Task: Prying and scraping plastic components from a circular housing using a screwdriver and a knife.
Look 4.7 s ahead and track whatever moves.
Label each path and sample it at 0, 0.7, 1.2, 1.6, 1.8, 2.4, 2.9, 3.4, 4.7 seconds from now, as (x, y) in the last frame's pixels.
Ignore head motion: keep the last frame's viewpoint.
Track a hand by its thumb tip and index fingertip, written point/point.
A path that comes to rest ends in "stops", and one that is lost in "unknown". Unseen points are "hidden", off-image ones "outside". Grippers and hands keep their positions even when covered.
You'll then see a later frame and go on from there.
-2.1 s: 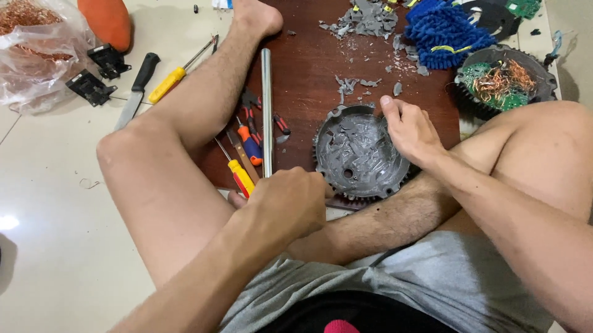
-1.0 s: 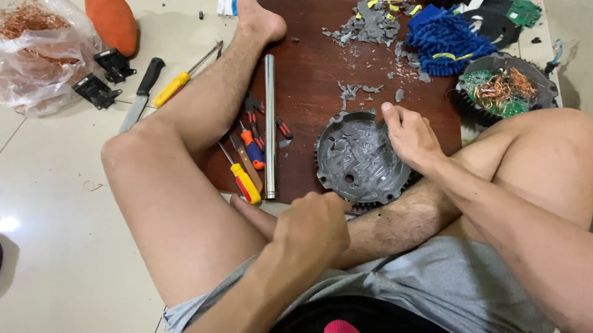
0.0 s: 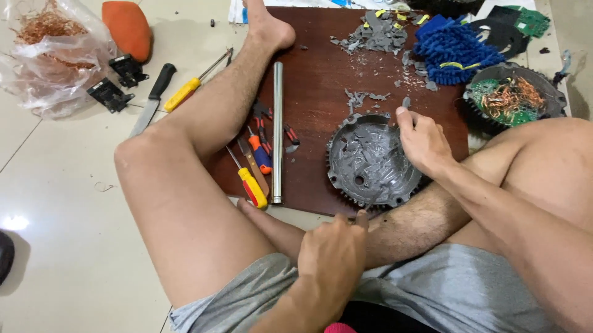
round finned housing with grey residue: (374, 162) (373, 159) (374, 159) (377, 160) (375, 157) (378, 150) (381, 154) stops
long screwdriver with dark blue handle: hidden (375, 214) hidden hidden hidden (354, 179) (344, 172) hidden hidden
left hand: (352, 237)/(356, 212) (360, 228)/(369, 214) (342, 214)/(351, 215) (359, 212)/(372, 218) (349, 213)/(355, 219) (348, 199)/(352, 187) (331, 183)/(346, 182) (346, 185)/(352, 184) (345, 203)/(347, 201)
right hand: (403, 111)/(396, 128) (406, 109)/(400, 121) (407, 108)/(402, 123) (411, 108)/(407, 121) (399, 112)/(408, 125) (408, 112)/(418, 125) (409, 115)/(415, 126) (402, 114)/(415, 124) (408, 119)/(419, 133)

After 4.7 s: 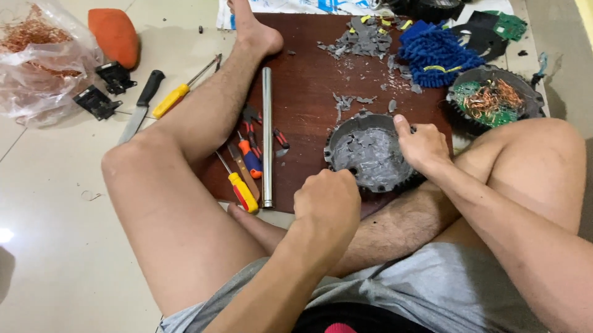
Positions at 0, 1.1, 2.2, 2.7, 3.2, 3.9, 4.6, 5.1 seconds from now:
round finned housing with grey residue: (372, 153) (371, 150) (373, 149) (372, 151) (374, 151) (372, 157) (375, 153) (376, 127)
long screwdriver with dark blue handle: hidden hidden hidden hidden hidden hidden (344, 156) (296, 175)
left hand: (336, 204)/(338, 203) (321, 181)/(323, 181) (330, 183)/(331, 180) (322, 175)/(324, 173) (323, 164)/(327, 166) (310, 170)/(311, 170) (324, 168)/(330, 166) (291, 189)/(283, 185)
right hand: (396, 120)/(408, 133) (399, 115)/(409, 130) (401, 117)/(409, 137) (396, 118)/(402, 136) (396, 120)/(404, 137) (391, 120)/(404, 136) (397, 115)/(405, 129) (401, 104)/(408, 130)

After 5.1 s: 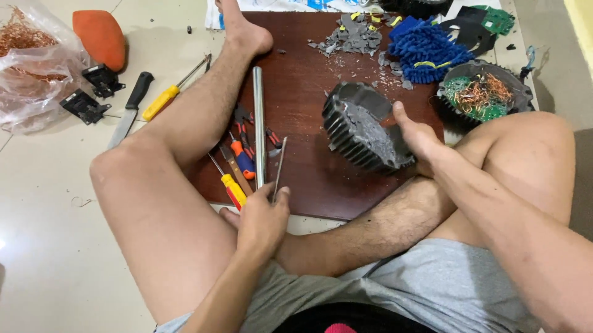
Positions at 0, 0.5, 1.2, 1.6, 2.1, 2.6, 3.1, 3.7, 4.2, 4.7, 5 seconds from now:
round finned housing with grey residue: (367, 127) (390, 107) (395, 102) stops
long screwdriver with dark blue handle: (276, 183) (294, 166) (307, 155) stops
wooden-handled knife: (234, 170) (234, 170) (234, 170) (234, 170) (247, 185) (255, 193) (349, 157) (319, 153) (340, 155) (350, 156) (347, 159)
small grey coated fragment: hidden (338, 139) (343, 161) (328, 182) (343, 155) (344, 154) (344, 151) (348, 155) (352, 154) (351, 155) (348, 158)
screwdriver with yellow and red handle: (233, 190) (233, 190) (233, 190) (233, 190) (243, 197) (257, 215) stops
left hand: (283, 191)/(276, 187) (300, 189)/(285, 172) (334, 172)/(336, 162) (298, 163)/(300, 159) (233, 162)/(230, 157) (257, 172)/(234, 168) (345, 163)/(339, 153) (316, 157)/(319, 153) (336, 159)/(334, 155) (346, 165)/(345, 157) (341, 166)/(342, 159)
right hand: (391, 103)/(399, 129) (434, 101)/(428, 123) (386, 124)/(391, 122) (335, 174)/(331, 177) (355, 158)/(348, 159) (357, 157)/(355, 157) (357, 156)/(355, 155) (359, 158)/(354, 160) (361, 157)/(357, 159) (350, 159)/(348, 164) (348, 162)/(346, 167)

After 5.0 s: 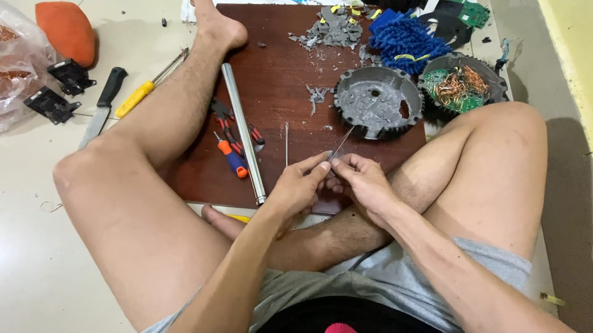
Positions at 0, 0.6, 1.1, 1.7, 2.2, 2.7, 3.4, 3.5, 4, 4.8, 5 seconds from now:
wooden-handled knife: (330, 160) (327, 156) (329, 160) (335, 161) (303, 159) (327, 163) (325, 165) (326, 164) (328, 163) (316, 158) (333, 159)
left hand: (325, 166)/(326, 159) (319, 167)/(315, 155) (325, 167)/(327, 157) (331, 167)/(329, 157) (299, 161)/(303, 158) (321, 169)/(317, 157) (320, 171)/(318, 160) (322, 172)/(319, 160) (326, 169)/(324, 156) (313, 162)/(314, 158) (328, 163)/(325, 154)
right hand: (332, 161)/(330, 167) (336, 159)/(331, 162) (332, 159)/(330, 167) (339, 160)/(334, 161) (343, 153)/(340, 154) (333, 162)/(334, 160) (332, 163)/(331, 163) (334, 161)/(334, 162) (337, 160)/(338, 161) (345, 159)/(343, 158) (343, 161)/(341, 161)

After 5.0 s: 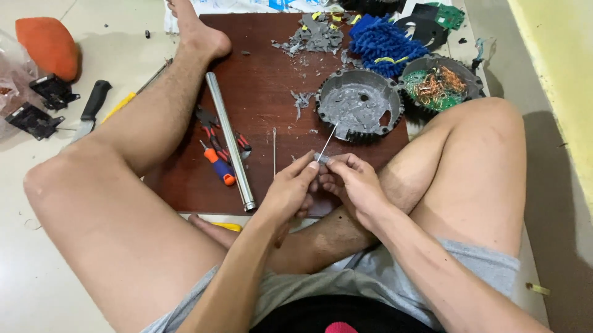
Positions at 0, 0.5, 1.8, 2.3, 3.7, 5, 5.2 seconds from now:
round finned housing with grey residue: (359, 105) (359, 105) (359, 105) (359, 105) (359, 105) (305, 58) (326, 38)
wooden-handled knife: (318, 161) (312, 165) (310, 166) (288, 161) (279, 176) (255, 148) (256, 149)
left hand: (313, 166)/(311, 156) (311, 168)/(312, 160) (305, 167)/(309, 159) (288, 157)/(292, 152) (282, 188)/(269, 157) (276, 180)/(270, 173) (277, 183)/(270, 176)
right hand: (328, 163)/(327, 163) (325, 166)/(325, 168) (330, 162)/(328, 162) (330, 163)/(329, 162) (439, 71)/(435, 68) (339, 87)/(344, 54) (347, 62)/(368, 32)

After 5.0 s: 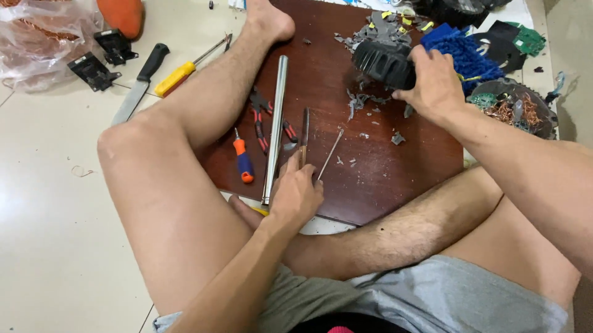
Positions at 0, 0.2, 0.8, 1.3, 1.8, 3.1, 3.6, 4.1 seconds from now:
round finned housing with grey residue: (385, 65) (413, 46) (395, 138) (397, 142) (389, 147) (397, 156) (394, 158) (391, 157)
long screwdriver with dark blue handle: (322, 171) (322, 171) (324, 184) (373, 195) (383, 200) (384, 204) (383, 208) (377, 196)
wooden-handled knife: (304, 148) (305, 150) (312, 154) (317, 159) stops
left hand: (318, 184)/(312, 176) (318, 187)/(312, 178) (305, 192)/(301, 191) (360, 209)/(361, 198) (367, 214)/(367, 202) (362, 221)/(363, 205) (365, 228)/(367, 214) (358, 205)/(358, 195)
right hand: (400, 97)/(414, 63) (416, 71)/(447, 43) (422, 143)/(424, 138) (420, 131)/(443, 141) (432, 115)/(440, 124) (431, 124)/(435, 126) stops

